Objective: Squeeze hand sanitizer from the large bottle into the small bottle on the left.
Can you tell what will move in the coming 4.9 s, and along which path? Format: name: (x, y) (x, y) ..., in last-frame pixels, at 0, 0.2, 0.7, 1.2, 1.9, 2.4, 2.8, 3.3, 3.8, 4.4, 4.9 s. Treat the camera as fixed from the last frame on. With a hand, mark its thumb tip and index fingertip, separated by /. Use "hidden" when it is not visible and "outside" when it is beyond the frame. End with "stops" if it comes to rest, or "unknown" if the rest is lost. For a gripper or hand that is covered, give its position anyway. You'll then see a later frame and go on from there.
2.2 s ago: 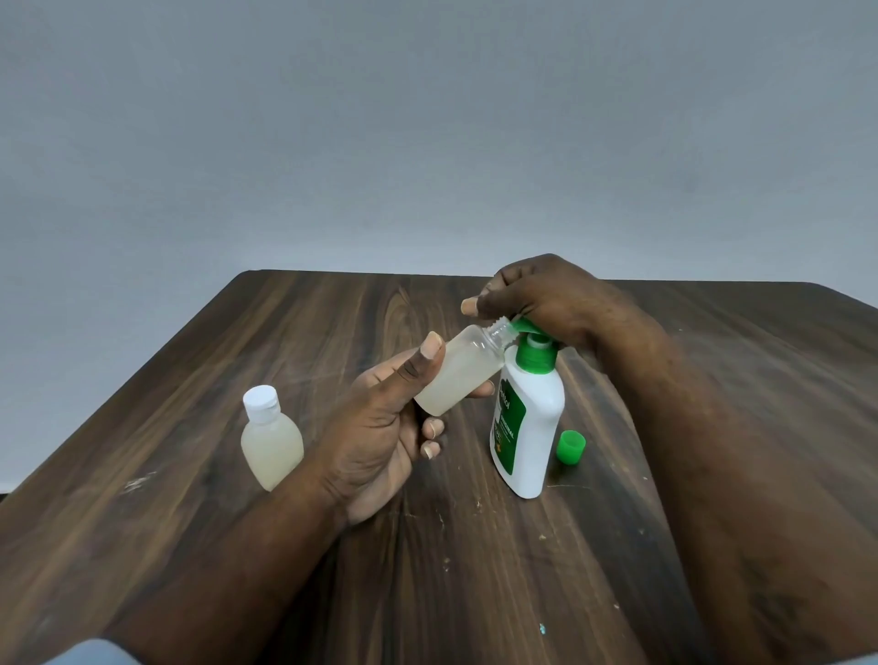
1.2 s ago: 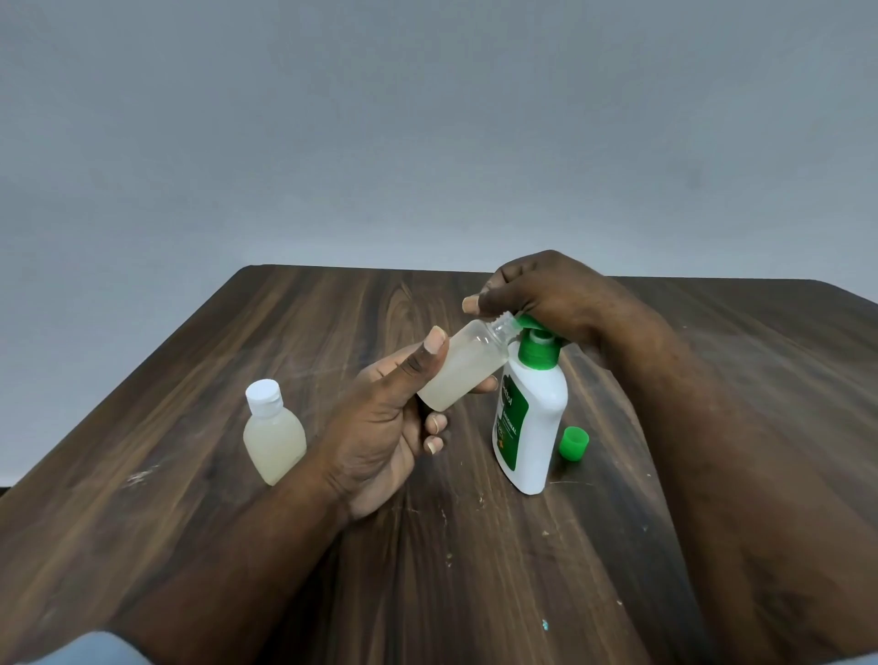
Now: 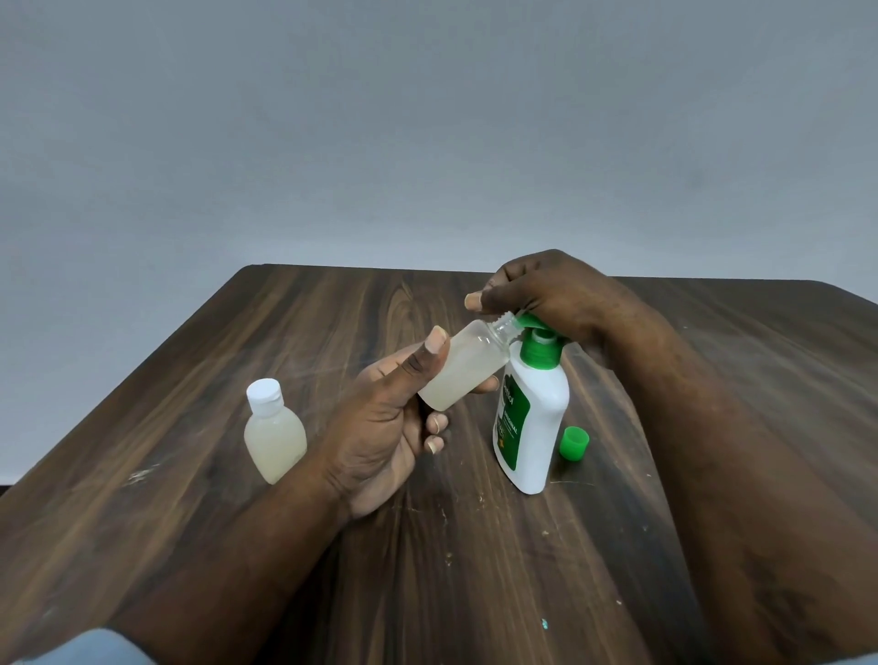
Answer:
right hand: (463, 303)/(486, 314) (471, 295)/(494, 304) (468, 298)/(494, 310) (468, 302)/(491, 314) (466, 300)/(492, 307) (465, 302)/(493, 313) (466, 303)/(488, 315) (470, 304)/(487, 316) (471, 299)/(492, 310) (467, 302)/(489, 314) (475, 278)/(496, 296)

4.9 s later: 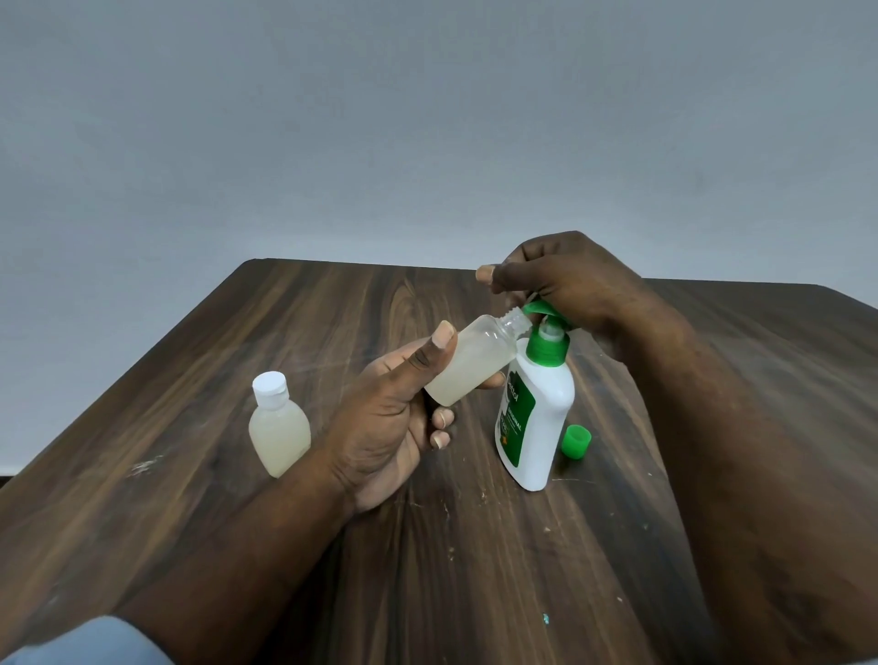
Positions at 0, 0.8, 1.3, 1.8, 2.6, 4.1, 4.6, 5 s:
right hand: (482, 274)/(503, 293) (475, 285)/(500, 300) (476, 282)/(498, 298) (473, 284)/(500, 300) (470, 303)/(492, 308) (474, 293)/(502, 299) (474, 295)/(502, 302) (469, 304)/(494, 309)

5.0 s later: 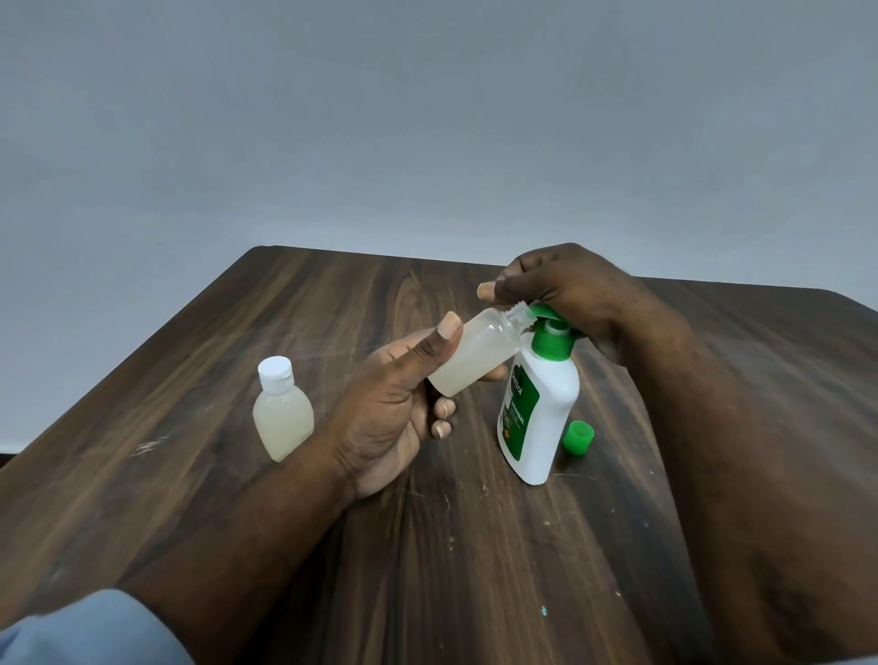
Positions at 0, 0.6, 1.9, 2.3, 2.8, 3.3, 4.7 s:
left hand: (447, 324)/(483, 335) (447, 325)/(483, 335) (447, 327)/(479, 335) (449, 326)/(490, 338) (456, 331)/(483, 331) (458, 340)/(484, 333) (478, 366)/(489, 337)

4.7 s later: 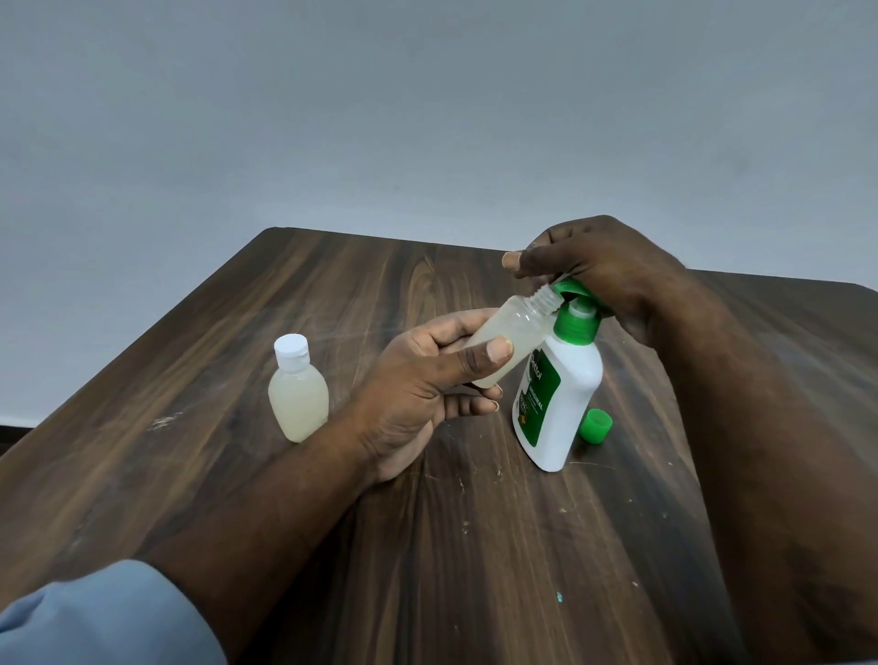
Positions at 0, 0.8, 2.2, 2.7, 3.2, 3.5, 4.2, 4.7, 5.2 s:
left hand: (500, 348)/(510, 319) (507, 350)/(515, 319) (521, 374)/(503, 319) (525, 381)/(503, 320) (525, 382)/(504, 323) (524, 382)/(503, 323) (523, 368)/(504, 321) stops

